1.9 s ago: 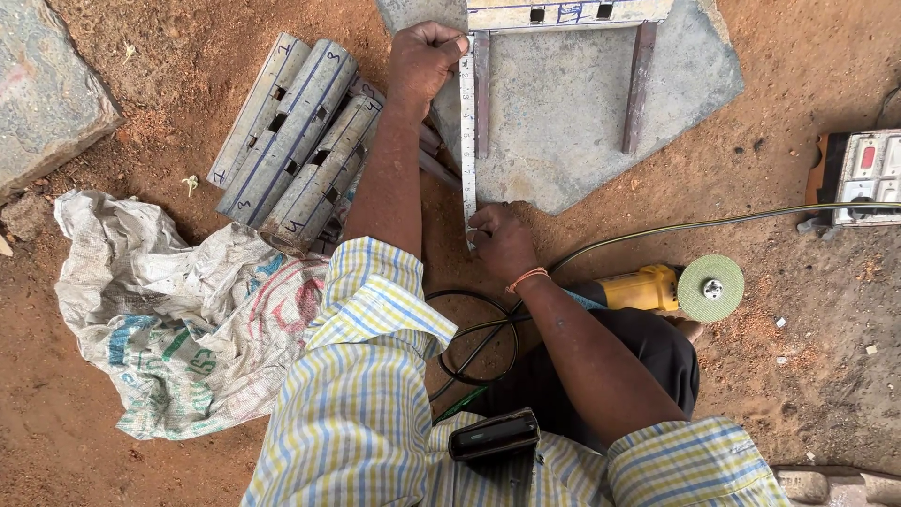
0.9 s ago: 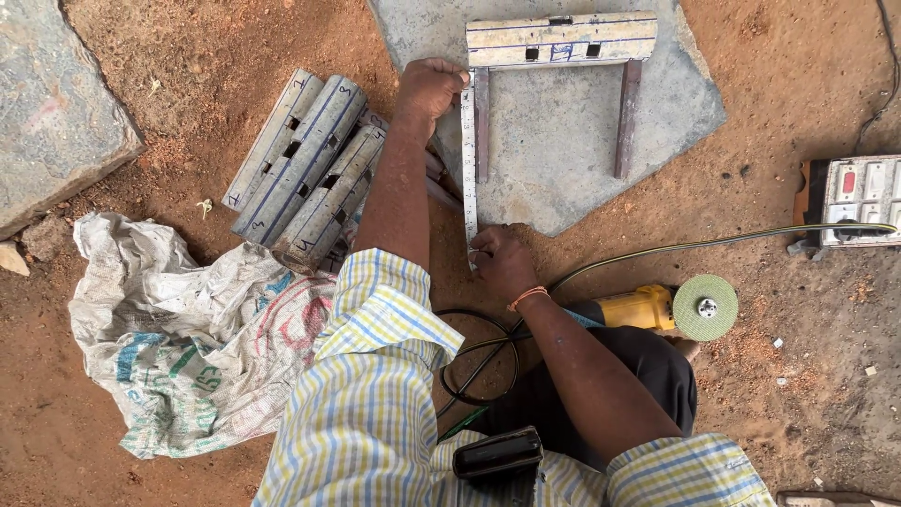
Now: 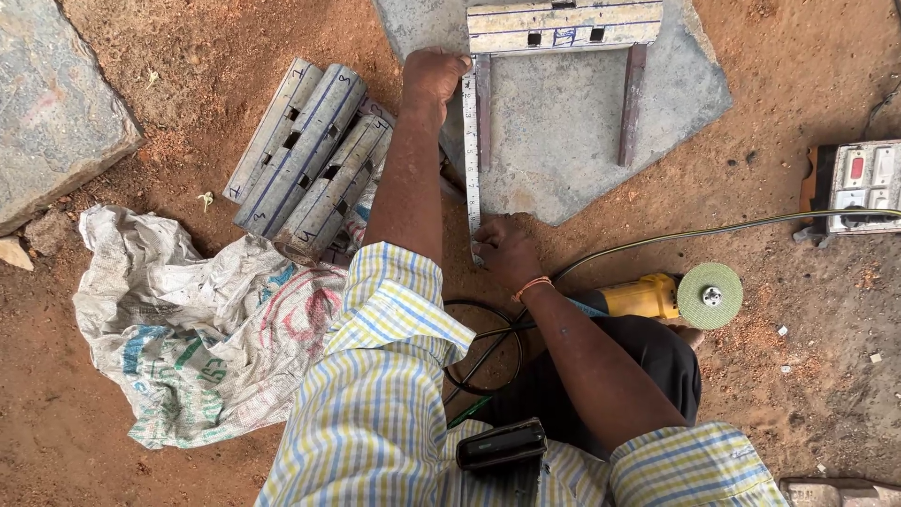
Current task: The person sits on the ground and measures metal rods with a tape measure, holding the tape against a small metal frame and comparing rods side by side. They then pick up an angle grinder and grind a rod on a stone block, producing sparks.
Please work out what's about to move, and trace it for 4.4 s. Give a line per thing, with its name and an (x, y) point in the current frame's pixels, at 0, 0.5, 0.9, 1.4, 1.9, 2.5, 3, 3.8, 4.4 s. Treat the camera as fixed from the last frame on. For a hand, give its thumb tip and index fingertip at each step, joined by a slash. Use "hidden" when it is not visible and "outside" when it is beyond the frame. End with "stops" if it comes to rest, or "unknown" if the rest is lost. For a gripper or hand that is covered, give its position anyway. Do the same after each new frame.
white and blue measuring tape: (472, 162) (472, 165) (473, 164) (558, 169) (558, 165) (560, 159) (565, 163) (563, 143) (561, 142)
slotted metal pipe with blue markings: (565, 25) (565, 25) (565, 25) (565, 25) (565, 25) (555, 8) (559, 11) (590, 3) (590, 3)
left hand: (468, 63)/(466, 61) (471, 66)/(468, 65) (463, 61)/(460, 59) (562, 69)/(557, 67) (574, 68)/(568, 58) (606, 23)/outside (611, 31)/outside (582, 64)/(553, 63) (565, 90)/(566, 89)
right hand: (476, 247)/(479, 237) (477, 249)/(481, 239) (481, 246)/(484, 237) (562, 248)/(560, 244) (556, 243)/(549, 241) (570, 169)/(600, 144) (579, 169)/(599, 148) (544, 174)/(559, 176) (560, 170)/(560, 168)

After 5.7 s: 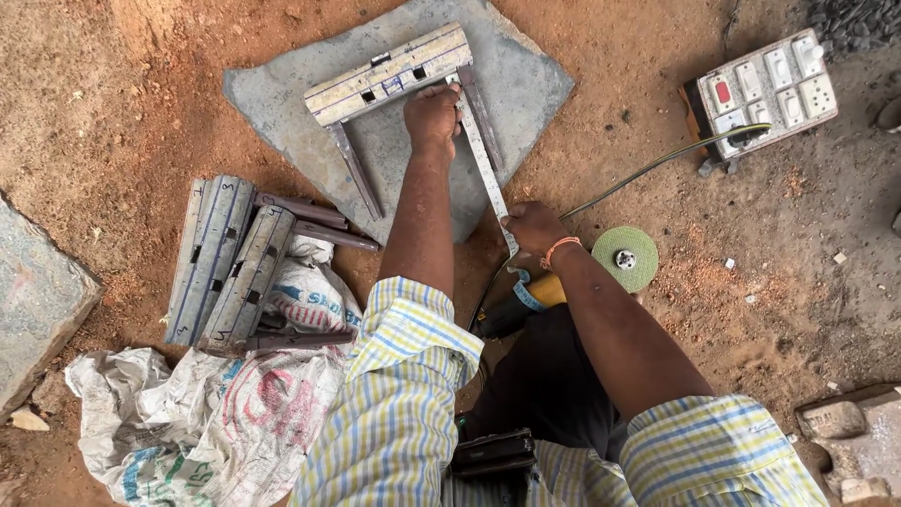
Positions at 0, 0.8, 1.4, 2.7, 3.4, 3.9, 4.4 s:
white and blue measuring tape: (491, 183) (489, 189) (486, 190) (481, 193) (458, 198) (477, 249) (470, 255)
left hand: (458, 86)/(453, 89) (456, 96)/(455, 96) (453, 98)/(452, 100) (445, 101)/(445, 102) (416, 106)/(415, 114) (486, 231)/(480, 227) (482, 271)/(470, 270)
right hand: (503, 219)/(500, 227) (500, 227)/(497, 238) (499, 227)/(497, 236) (498, 231)/(495, 241) (486, 261)/(496, 259) (486, 214)/(481, 209) (471, 170)/(470, 167)

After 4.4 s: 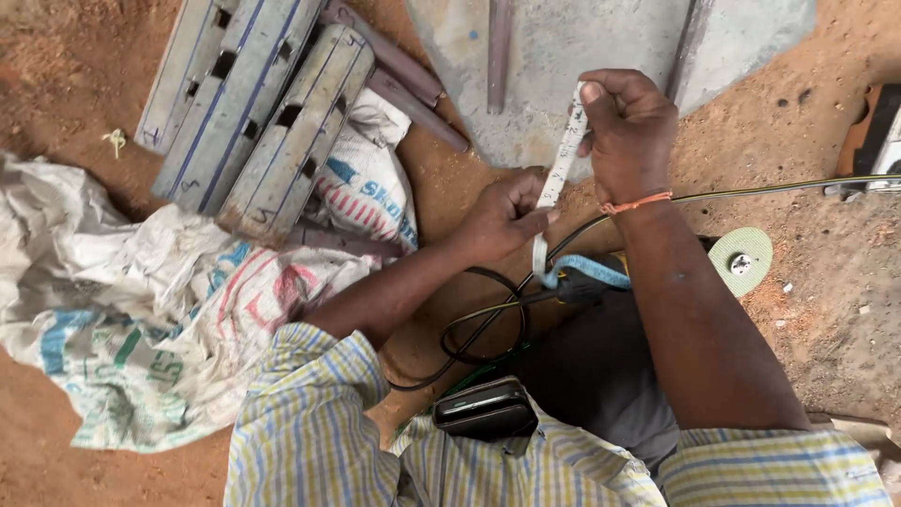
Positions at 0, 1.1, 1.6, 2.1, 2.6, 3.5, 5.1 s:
white and blue measuring tape: (550, 194) (508, 148) (512, 149) (518, 153) (519, 154) (523, 154) (539, 228)
left hand: (557, 215)/(542, 210) (503, 234)/(486, 232) (501, 235)/(484, 233) (501, 239)/(483, 238) (497, 241)/(481, 239) (498, 239)/(482, 238) (569, 10)/outside
right hand: (585, 87)/(584, 81) outside/(540, 12) outside/(536, 33) outside/(533, 27) (535, 3)/(546, 35) (540, 3)/(551, 35) (475, 177)/(487, 141)

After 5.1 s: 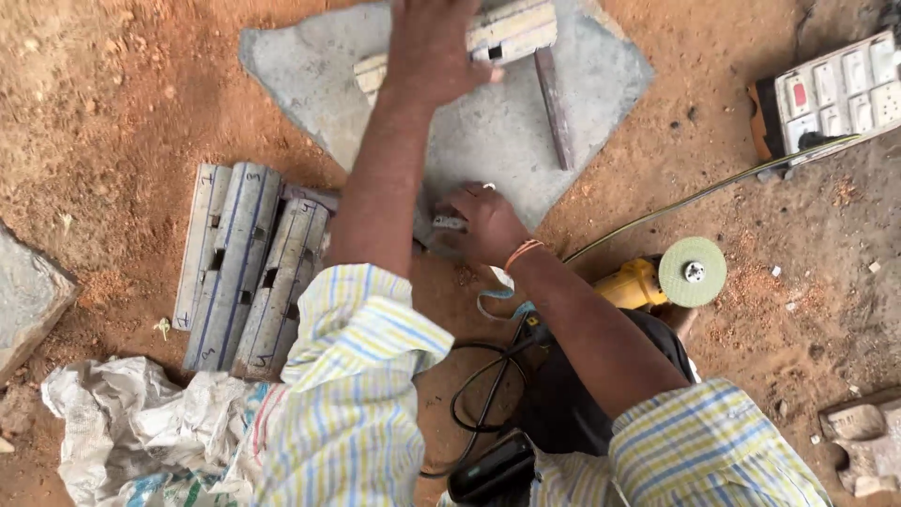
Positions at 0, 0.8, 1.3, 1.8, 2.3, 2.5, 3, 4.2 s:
white and blue measuring tape: (493, 275) (532, 140) stops
tapered square metal rod: (439, 142) (439, 142) (402, 205) (737, 282) (797, 315) (766, 312) (757, 298) (783, 271)
tapered square metal rod: (555, 108) (562, 87) (598, 65) (598, 65) (598, 65) (607, 26) outside (430, 60)
slotted metal pipe with blue markings: (458, 49) (448, 37) (433, 34) outside outside outside outside (420, 75)
left hand: (493, 78)/outside (473, 85)/outside (456, 74)/(429, 27) (458, 45)/outside outside (557, 5)/outside (497, 8)/outside (409, 60)/(368, 69)
right hand: (442, 233)/(446, 200) (497, 168)/(526, 131) (427, 236)/(435, 212) (730, 345)/(730, 326) (759, 357)/(770, 344) (743, 353)/(752, 336) (737, 336)/(743, 319) (757, 313)/(767, 306)

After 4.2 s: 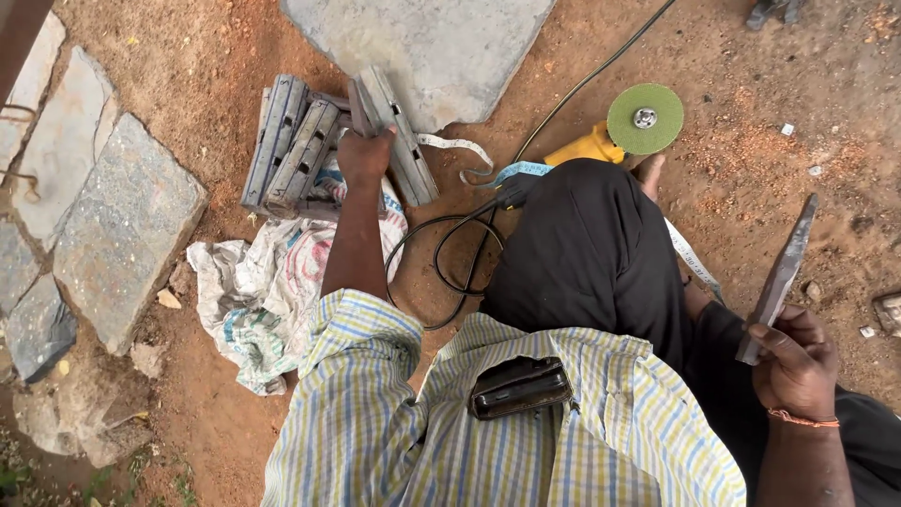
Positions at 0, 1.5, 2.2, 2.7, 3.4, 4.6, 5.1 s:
tapered square metal rod: (779, 279) (798, 207) (803, 196) (794, 198) (781, 208) (736, 245) (718, 242)
tapered square metal rod: (363, 120) (843, 183) (851, 175) (864, 173) (849, 185) (817, 237) (797, 240)
slotted metal pipe with blue markings: (400, 137) (379, 175) stops
left hand: (393, 127)/(366, 139) (757, 216)/(772, 204) (770, 203)/(781, 193) (772, 196)/(783, 188) (747, 217)/(757, 207) (708, 254)/(722, 241) (696, 248)/(707, 237)
right hand: (758, 327)/(768, 319) (739, 246)/(746, 229) (745, 237)/(754, 218) (743, 232)/(753, 217) (723, 247)/(734, 227) (690, 277)/(706, 264) (676, 275)/(696, 260)

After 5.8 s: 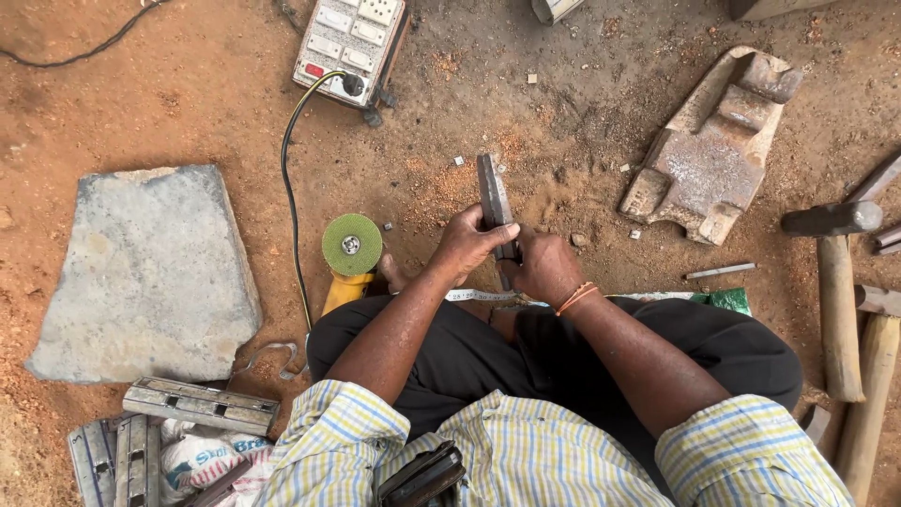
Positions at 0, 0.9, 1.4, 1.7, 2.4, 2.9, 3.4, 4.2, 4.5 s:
tapered square metal rod: (501, 218) (479, 255) (499, 255) (490, 224) (486, 235) (505, 227) (517, 188) (502, 186) (507, 187)
tapered square metal rod: (491, 218) (462, 258) (483, 259) (478, 221) (482, 224) (504, 216) (509, 181) (489, 190) (492, 191)
left hand: (513, 229)/(507, 219) (443, 266)/(496, 230) (473, 272)/(516, 238) (485, 250)/(480, 206) (468, 244)/(483, 219) (524, 227)/(520, 233) (520, 212)/(512, 185) (512, 182)/(485, 171) (502, 188)/(486, 172)
right hand: (506, 269)/(521, 244) (523, 240)/(526, 219) (527, 232)/(531, 215) (553, 221)/(555, 205) (556, 229)/(552, 198) (576, 249)/(573, 213) (543, 226)/(551, 199) (506, 240)/(508, 222) (509, 242)/(509, 225)

